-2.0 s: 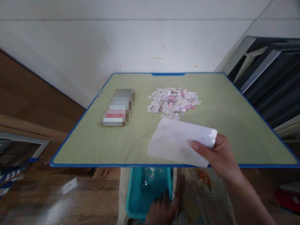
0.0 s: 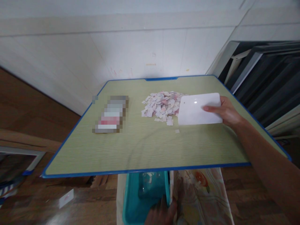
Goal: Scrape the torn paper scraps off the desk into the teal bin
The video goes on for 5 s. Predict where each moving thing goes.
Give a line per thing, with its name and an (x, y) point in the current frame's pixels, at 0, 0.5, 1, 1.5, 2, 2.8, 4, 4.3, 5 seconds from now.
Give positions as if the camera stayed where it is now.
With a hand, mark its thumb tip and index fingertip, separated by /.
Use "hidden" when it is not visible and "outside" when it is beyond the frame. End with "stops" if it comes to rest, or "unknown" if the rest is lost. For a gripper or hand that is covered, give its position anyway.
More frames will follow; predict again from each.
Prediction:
white plastic scraper: (200, 109) (197, 108) (196, 118) (195, 111) (194, 119) (187, 118) (195, 110) (195, 108) (198, 109)
small square paper scrap: (178, 131) (178, 131) (178, 131) (178, 131) (178, 131) (163, 141) (158, 142) stops
right hand: (204, 109)/(203, 105) (201, 109)/(200, 103) (200, 116)/(198, 112) (200, 111)/(198, 105) (197, 117)/(195, 113) (193, 118)/(190, 114) (200, 110)/(198, 105) (201, 109)/(198, 104) (204, 110)/(200, 105)

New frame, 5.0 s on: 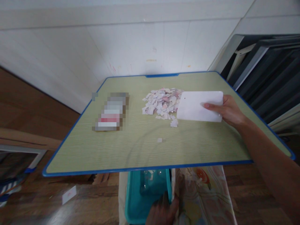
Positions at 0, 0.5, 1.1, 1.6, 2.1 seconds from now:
white plastic scraper: (201, 106) (203, 106) (205, 111) (204, 108) (206, 110)
right hand: (206, 107)/(203, 102) (208, 107)/(206, 102) (208, 110)/(209, 108) stops

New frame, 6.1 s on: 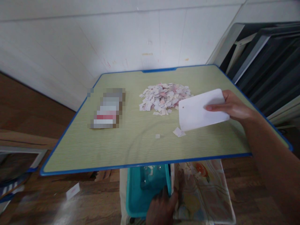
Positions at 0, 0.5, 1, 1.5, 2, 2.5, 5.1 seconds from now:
white plastic scraper: (203, 110) (206, 104) (208, 103) (197, 105) (210, 103) (201, 107) (208, 106)
left hand: (180, 223)/(176, 189) (177, 222)/(176, 190) (177, 223)/(176, 190) (177, 220)/(177, 188) (180, 221)/(176, 190) (169, 201)/(176, 191) unknown
right hand: (208, 108)/(207, 105) (211, 105)/(211, 103) (213, 104)/(212, 100) (203, 107)/(201, 103) (213, 105)/(213, 102) (206, 108)/(205, 104) (210, 104)/(209, 105)

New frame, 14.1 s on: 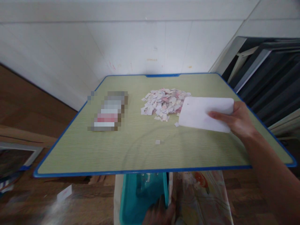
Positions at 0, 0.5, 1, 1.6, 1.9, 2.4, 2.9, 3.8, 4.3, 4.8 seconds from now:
white plastic scraper: (207, 114) (207, 117) (202, 120) (201, 117) (197, 117) (206, 114) (200, 110) (193, 114) (191, 116) (195, 115)
small white paper scrap: (177, 124) (179, 131) (182, 137) stops
right hand: (211, 116)/(211, 111) (212, 119)/(211, 115) (207, 123)/(206, 120) (207, 118)/(205, 113) (203, 120)/(201, 115) (210, 118)/(210, 112) (203, 115)/(202, 109) (198, 118)/(196, 111) (197, 120)/(195, 114) (200, 120)/(199, 115)

